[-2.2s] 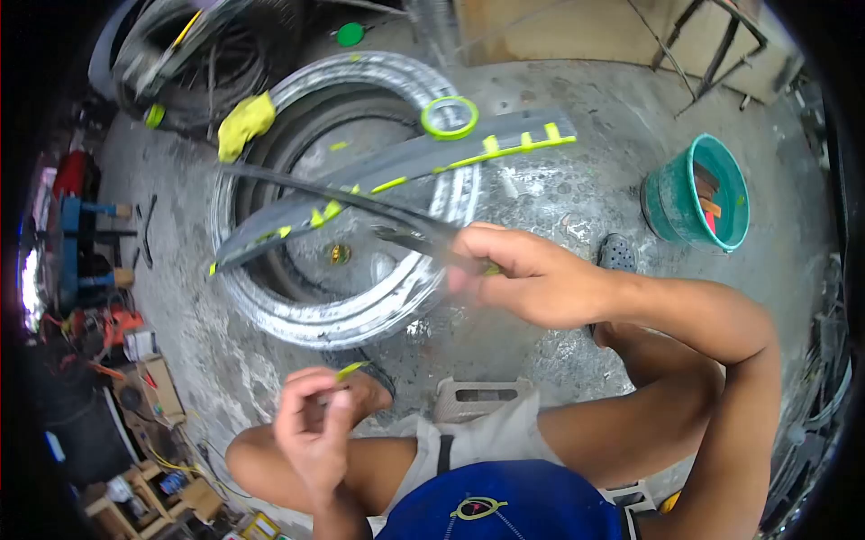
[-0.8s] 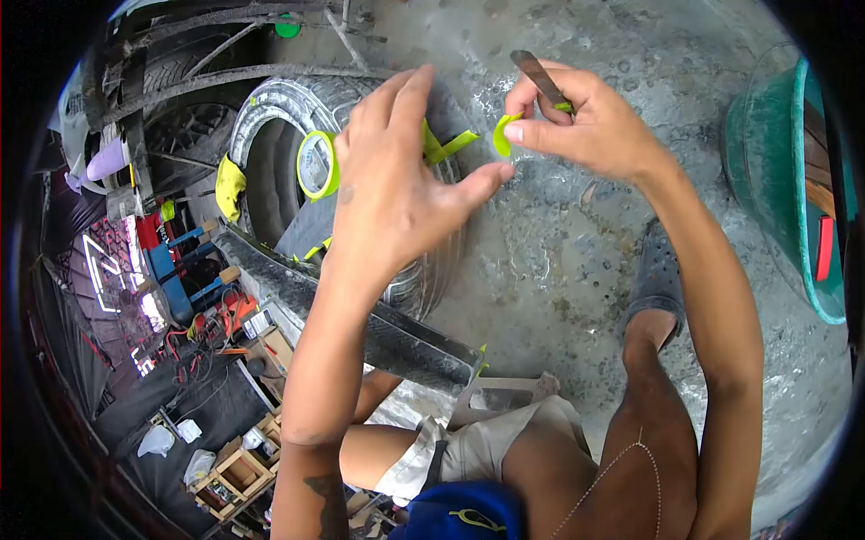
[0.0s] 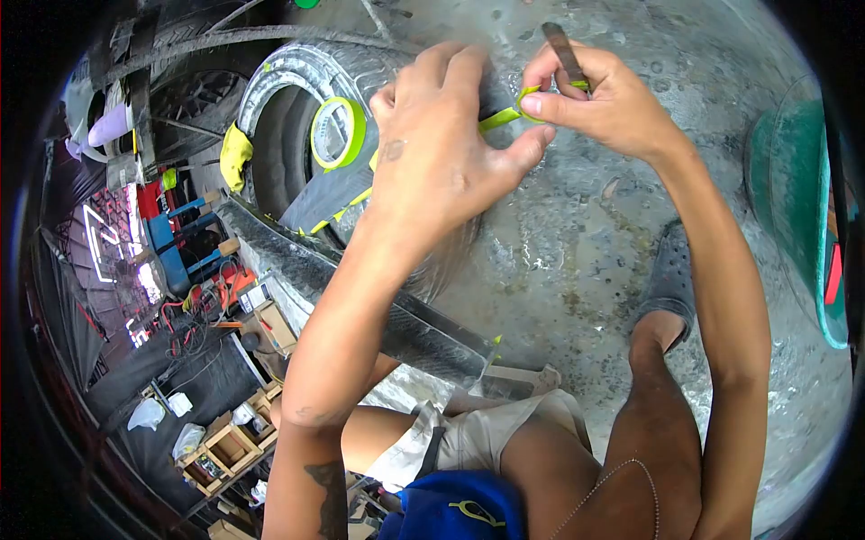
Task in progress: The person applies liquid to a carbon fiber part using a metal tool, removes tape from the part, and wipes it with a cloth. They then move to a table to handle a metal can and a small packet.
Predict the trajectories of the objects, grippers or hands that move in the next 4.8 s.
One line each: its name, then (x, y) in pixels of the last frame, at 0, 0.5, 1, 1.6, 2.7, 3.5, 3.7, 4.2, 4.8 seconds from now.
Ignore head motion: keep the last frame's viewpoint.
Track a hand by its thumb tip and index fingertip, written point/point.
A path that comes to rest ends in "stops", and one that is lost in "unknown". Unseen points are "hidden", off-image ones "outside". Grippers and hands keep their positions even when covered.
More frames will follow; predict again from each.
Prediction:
flat metal tool with green-taped handle: (568, 59) (570, 57) (567, 54) (604, 96) (603, 167) (568, 163) (591, 166) (594, 174) hidden
small piece of green tape: (526, 101) (524, 97) (521, 109) (513, 113) (510, 114) (509, 112) (514, 112) (511, 112) hidden
left hand: (535, 133)/(479, 47) (510, 134)/(509, 55) (487, 137)/(519, 94) (497, 128)/(516, 86) (484, 133)/(500, 96) (485, 134)/(506, 93) (484, 136)/(502, 94) (476, 138)/(486, 102) (241, 373)/(225, 351)
right hand: (528, 108)/(531, 96) (526, 104)/(528, 88) (526, 100)/(525, 79) (527, 129)/(528, 104) (524, 123)/(525, 110) (526, 122)/(528, 113) (531, 123)/(532, 106) (522, 125)/(519, 106) (534, 125)/(536, 108)

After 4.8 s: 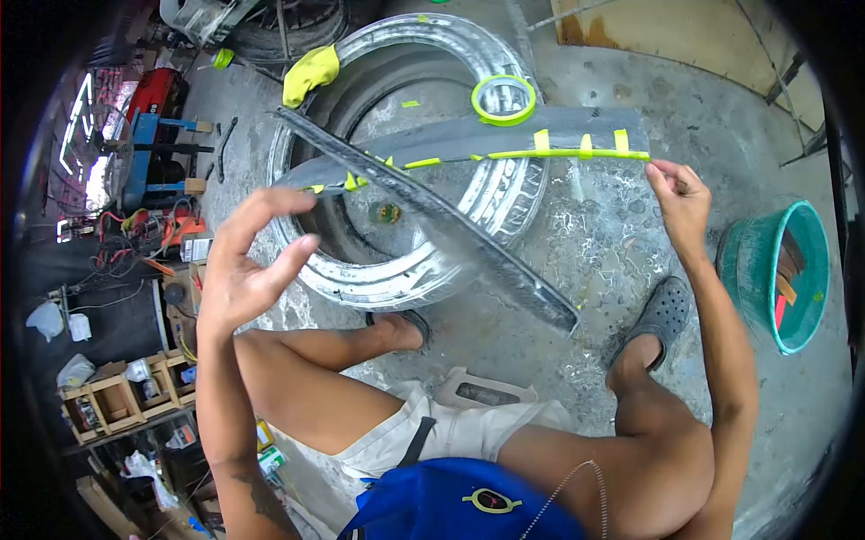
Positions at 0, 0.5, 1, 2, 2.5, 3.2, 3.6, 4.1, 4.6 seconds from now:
flat metal tool with green-taped handle: hidden hidden (749, 406) (730, 139) (701, 157) (675, 151) (686, 171) (694, 157) (692, 156)
cut plastic bottle cup with green label: (387, 213) (387, 213) (386, 210) (551, 180) (620, 167) (615, 166) (612, 170) stops
left hand: (314, 245)/(308, 204) (361, 247)/(354, 222) (387, 219)/(384, 198) (554, 203)/(547, 140) (610, 185)/(618, 135) (602, 188)/(613, 136) (601, 190)/(603, 142) (610, 195)/(609, 146) (606, 198)/(604, 146)
right hand: (654, 168)/(655, 161) (733, 421)/(754, 386) (722, 433)/(738, 400) (751, 156)/(751, 143) (711, 156)/(723, 129) (688, 154)/(701, 139) (709, 161)/(715, 154) (711, 149)/(719, 147) (707, 147)/(716, 145)

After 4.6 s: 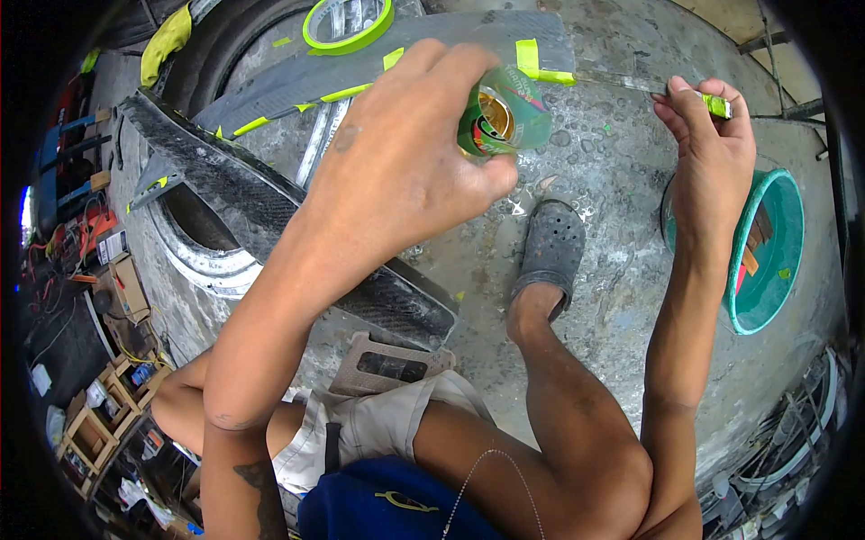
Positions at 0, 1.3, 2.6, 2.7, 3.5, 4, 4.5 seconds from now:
flat metal tool with green-taped handle: (651, 88) (655, 86) (535, 421) (463, 527) (327, 513) (308, 514) (212, 495)
cut plastic bottle cup with green label: (503, 115) (508, 121) (183, 452) (247, 468) (240, 455) (239, 443) (249, 468)
left hand: (488, 151)/(485, 64) (497, 155)/(495, 66) (213, 471)/(151, 415) (264, 482)/(227, 447) (249, 466)/(218, 426) (248, 453)/(212, 411) (262, 482)/(229, 443)
right hand: (680, 79)/(694, 80) (678, 75)/(695, 75) (607, 499)/(613, 422) outside outside outside (235, 524)/(196, 477)

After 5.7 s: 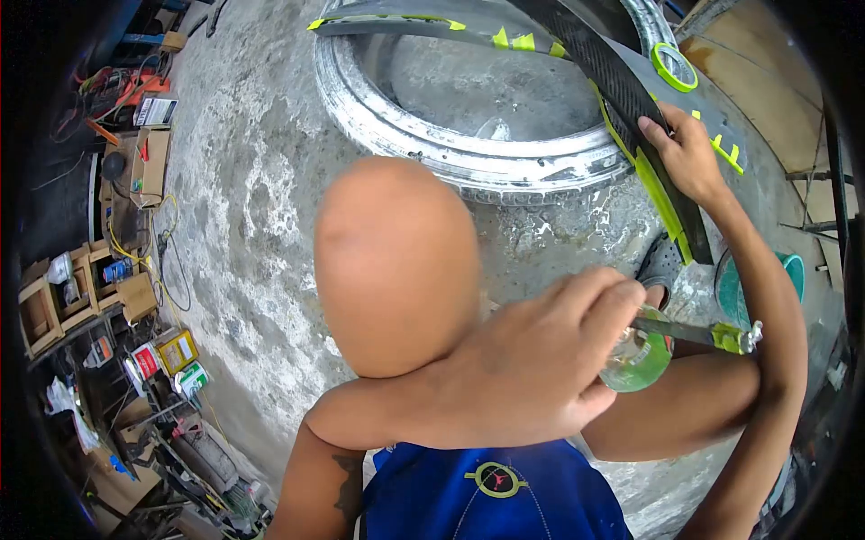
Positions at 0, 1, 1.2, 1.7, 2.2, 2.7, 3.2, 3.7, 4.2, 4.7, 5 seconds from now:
long black carbon fiber strip with green tape: (595, 61) (514, 70) (519, 73) (533, 79) (540, 80) (551, 84) (573, 97) stops
flat metal tool with green-taped handle: (683, 331) (657, 313) (655, 315) (656, 324) (656, 328) (645, 323) (502, 230) (467, 163) (449, 156) (446, 154) (414, 171)
cut plastic bottle cup with green label: (632, 351) (612, 334) (610, 335) (610, 340) (612, 343) (606, 338) (511, 231) (495, 179) (481, 174) (478, 172) (453, 190)
left hand: (602, 379)/(644, 291) (592, 369)/(622, 278) (588, 371)/(618, 283) (586, 373)/(624, 285) (593, 378)/(628, 292) (586, 371)/(619, 287) (521, 271)/(506, 181) (523, 230)/(469, 131) (514, 220)/(448, 133) (511, 214)/(441, 130) (486, 235)/(416, 143)
right hand: (644, 119)/(641, 111) (606, 109)/(600, 95) (602, 112)/(594, 95) (621, 121)/(631, 113) (640, 135)/(648, 122) (675, 148)/(672, 126) (736, 272)/(740, 261) (678, 327)/(679, 312) (684, 315)/(685, 299) (687, 313)/(688, 299) (744, 257)/(744, 246)

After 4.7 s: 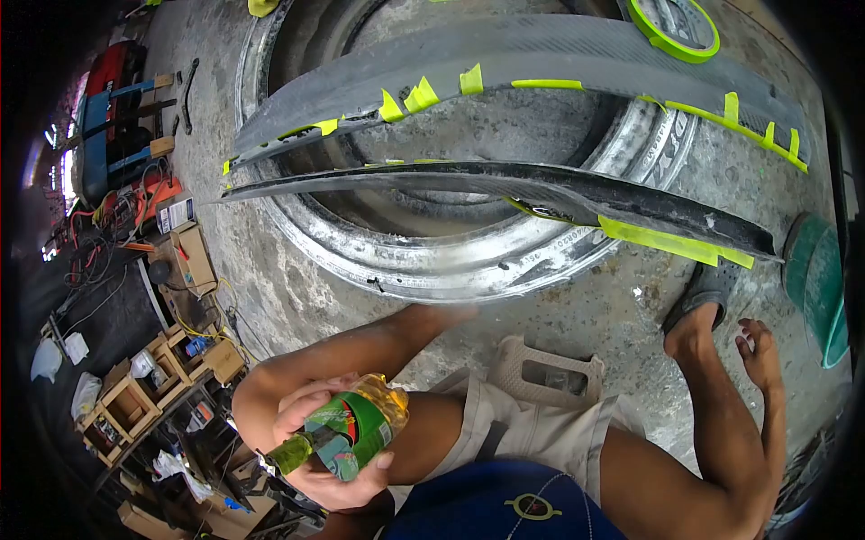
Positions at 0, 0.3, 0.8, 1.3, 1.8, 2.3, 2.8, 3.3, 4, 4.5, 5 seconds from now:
long black carbon fiber strip with green tape: (507, 181) (507, 181) (488, 179) (489, 173) (489, 168) (484, 165) (481, 161) (489, 167) (478, 153) (481, 155) (463, 168)
flat metal tool with green-taped handle: (314, 441) (306, 445) (314, 430) (317, 424) (319, 422) (315, 425) (314, 429) (317, 423) (341, 420) (328, 416) (317, 410)
cut plastic bottle cup with green label: (355, 428) (348, 435) (343, 442) (345, 438) (345, 436) (341, 439) (338, 442) (341, 437) (341, 438) (334, 438) (332, 428)
left hand: (397, 455)/(314, 391) (384, 466)/(307, 397) (374, 455)/(302, 415) (374, 453)/(305, 412) (373, 451)/(303, 408) (369, 453)/(304, 411) (370, 460)/(296, 406) (369, 452)/(305, 409) (369, 449)/(315, 411) (367, 452)/(313, 415) (358, 438)/(306, 410)
right hand: (742, 339)/(744, 321) (806, 294)/(809, 277) (775, 273)/(774, 250) (778, 272)/(777, 249) (776, 266)/(777, 243) (768, 260)/(772, 236) (764, 256)/(769, 229) (755, 260)/(757, 244) (751, 246)/(755, 224) (731, 245)/(735, 233) (729, 269)/(740, 257)

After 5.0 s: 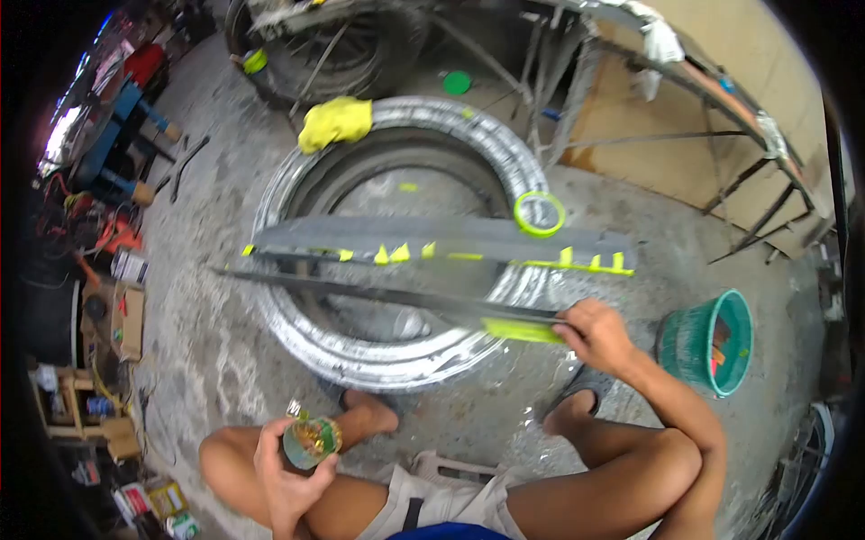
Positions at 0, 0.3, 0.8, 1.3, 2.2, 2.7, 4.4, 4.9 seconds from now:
long black carbon fiber strip with green tape: (412, 300) (416, 298) (411, 294) (407, 277) (412, 290) stops
flat metal tool with green-taped handle: (303, 424) (309, 420) (323, 413) (344, 447) (224, 366) (288, 416) hidden hidden
cut plastic bottle cup with green label: (311, 441) (315, 442) (328, 436) (342, 475) (240, 385) (294, 428) hidden hidden
small crumpled white cloth: (770, 132) (770, 132) (770, 132) (770, 132) (767, 126) (739, 132) (770, 132) (611, 189)
left hand: (330, 454)/(294, 421) (332, 456)/(300, 425) (345, 450)/(315, 419) (368, 494)/(325, 449) (251, 390)/(223, 374) (303, 421)/(282, 421) (326, 499)/(320, 501) (272, 381)/(265, 312)
right hand: (561, 327)/(566, 320) (562, 328)/(567, 317) (575, 334)/(575, 315) (563, 326)/(574, 318) (764, 127)/(767, 133) (760, 144)/(749, 130) (769, 147)/(777, 152) (690, 196)/(677, 173)

